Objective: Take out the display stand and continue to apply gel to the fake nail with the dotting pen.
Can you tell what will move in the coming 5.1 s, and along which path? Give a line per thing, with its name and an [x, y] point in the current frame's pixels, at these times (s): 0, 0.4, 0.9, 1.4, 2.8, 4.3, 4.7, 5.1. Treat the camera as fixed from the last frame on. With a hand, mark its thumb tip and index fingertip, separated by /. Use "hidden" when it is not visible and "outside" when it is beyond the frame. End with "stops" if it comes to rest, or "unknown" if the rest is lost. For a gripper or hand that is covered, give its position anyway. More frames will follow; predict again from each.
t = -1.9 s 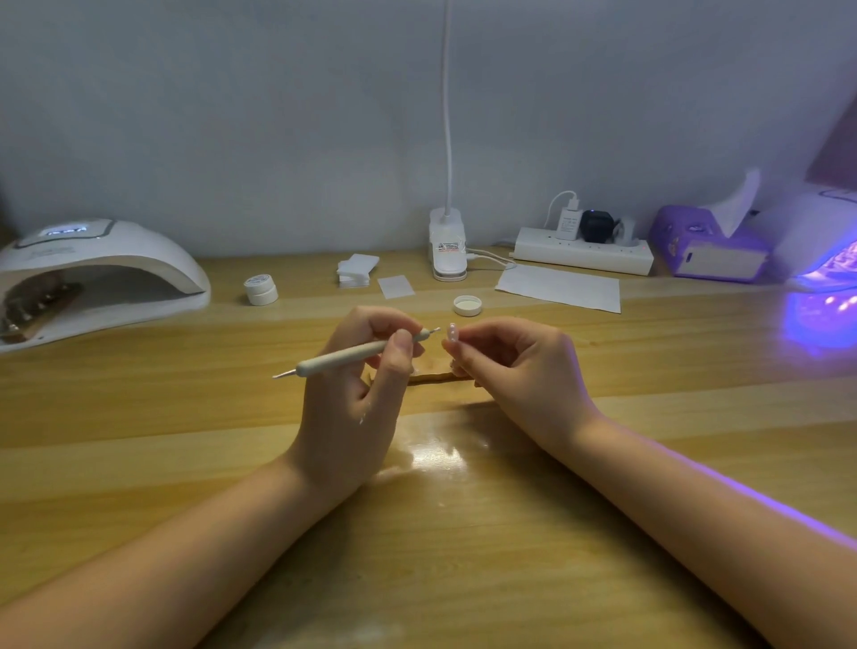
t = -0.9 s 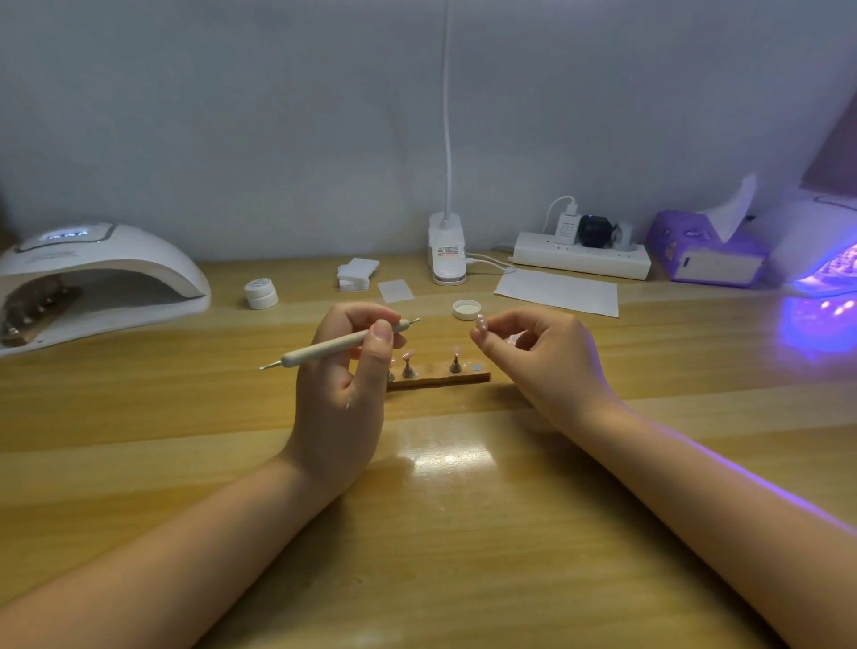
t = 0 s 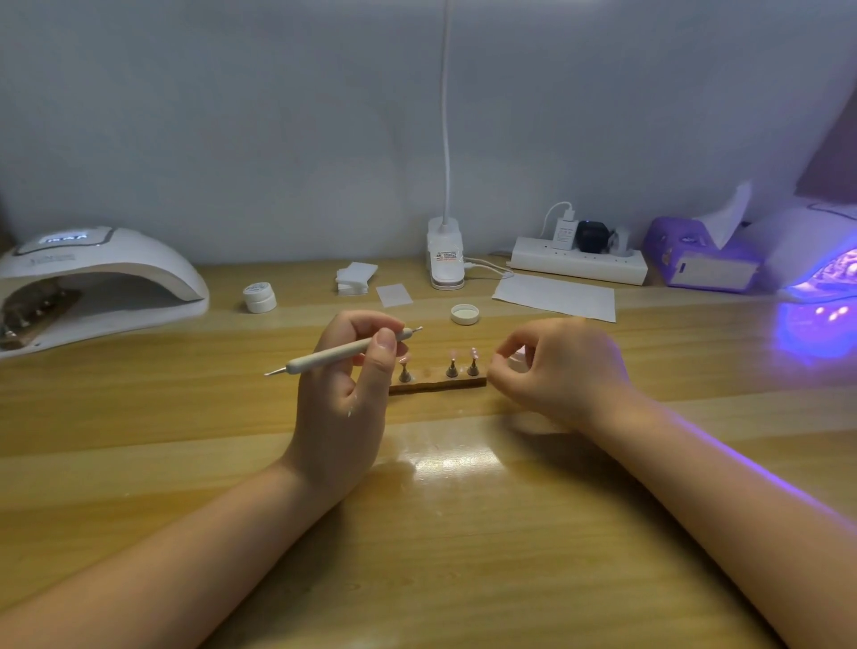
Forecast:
white dotting pen: [344, 351] [344, 352] [345, 314] [374, 304] [343, 290] [328, 276] [320, 310] [313, 328]
open white gel jar: [518, 356] [522, 352] [474, 327] [449, 343] [453, 335] [482, 325] [510, 345] [512, 349]
left hand: [391, 329]/[404, 324] [391, 330]/[405, 324] [402, 304]/[410, 297] [428, 300]/[430, 312] [361, 260]/[383, 297] [360, 270]/[389, 260] [349, 302]/[377, 297] [345, 316]/[367, 312]
right hand: [487, 352]/[494, 352] [507, 360]/[533, 333] [456, 350]/[473, 317] [430, 370]/[448, 332] [420, 367]/[459, 328] [452, 347]/[493, 326] [494, 354]/[508, 341] [500, 358]/[518, 313]

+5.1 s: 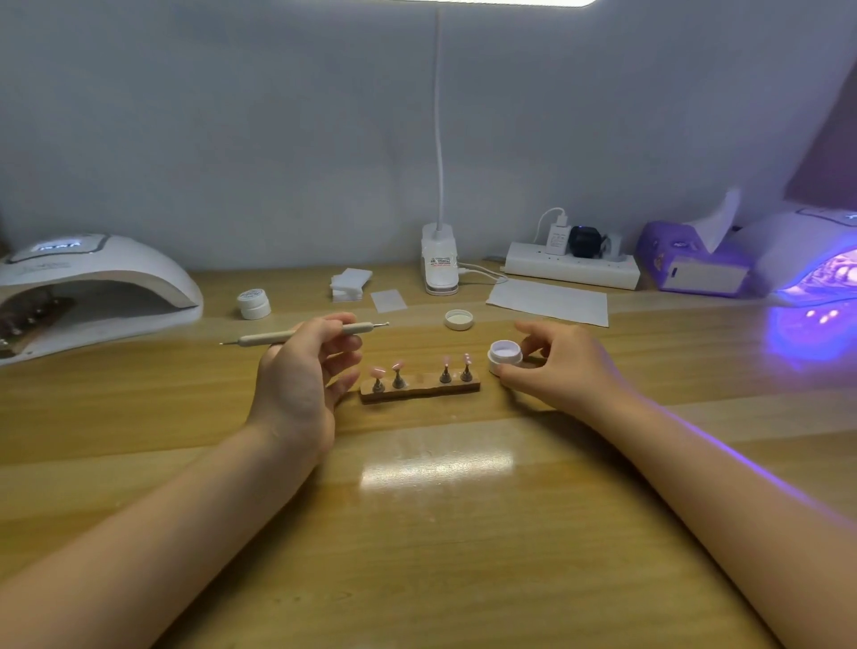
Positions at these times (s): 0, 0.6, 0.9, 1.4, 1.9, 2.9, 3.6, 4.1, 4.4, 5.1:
white dotting pen: [305, 335] [304, 335] [306, 337] [315, 339] [315, 343] [363, 375] [356, 364] stops
left hand: [338, 322]/[359, 319] [339, 321]/[359, 319] [343, 324]/[363, 320] [352, 329]/[378, 328] [351, 330]/[375, 333] [410, 354]/[425, 344] [403, 348]/[417, 344] stops
right hand: [493, 364]/[512, 318] [440, 378]/[455, 386] [444, 369]/[455, 379] [448, 362]/[451, 368] [447, 366]/[455, 380] [433, 369]/[430, 364] stops

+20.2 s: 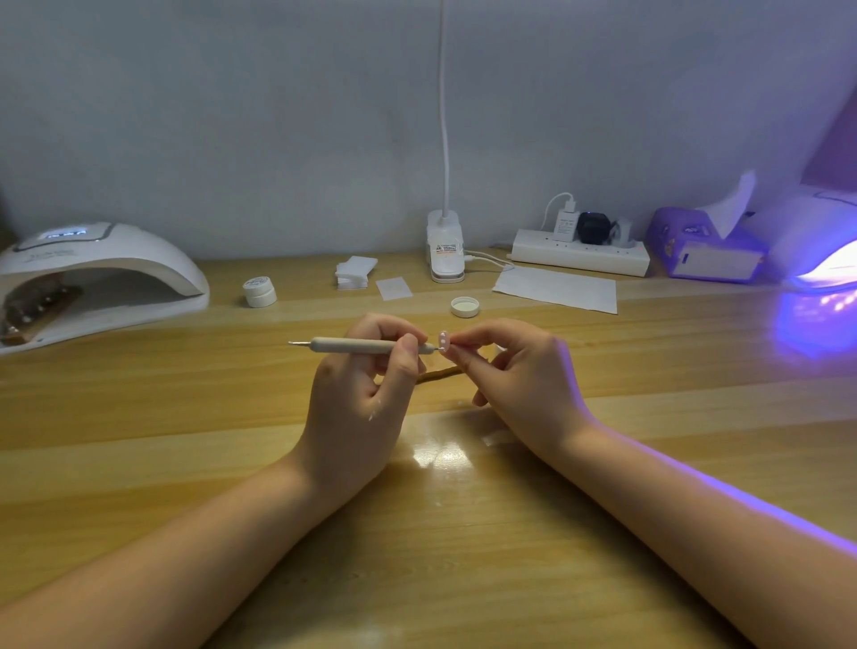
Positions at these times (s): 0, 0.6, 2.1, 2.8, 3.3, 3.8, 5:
left hand: [415, 333]/[427, 337] [410, 335]/[425, 336] [410, 332]/[423, 326] [401, 324]/[413, 315] [405, 332]/[419, 320] [409, 333]/[422, 325] [404, 324]/[418, 316]
right hand: [448, 350]/[444, 336] [448, 351]/[444, 336] [448, 351]/[445, 338] [451, 347]/[447, 334] [452, 343]/[452, 337] [450, 352]/[452, 347] [497, 341]/[523, 273]

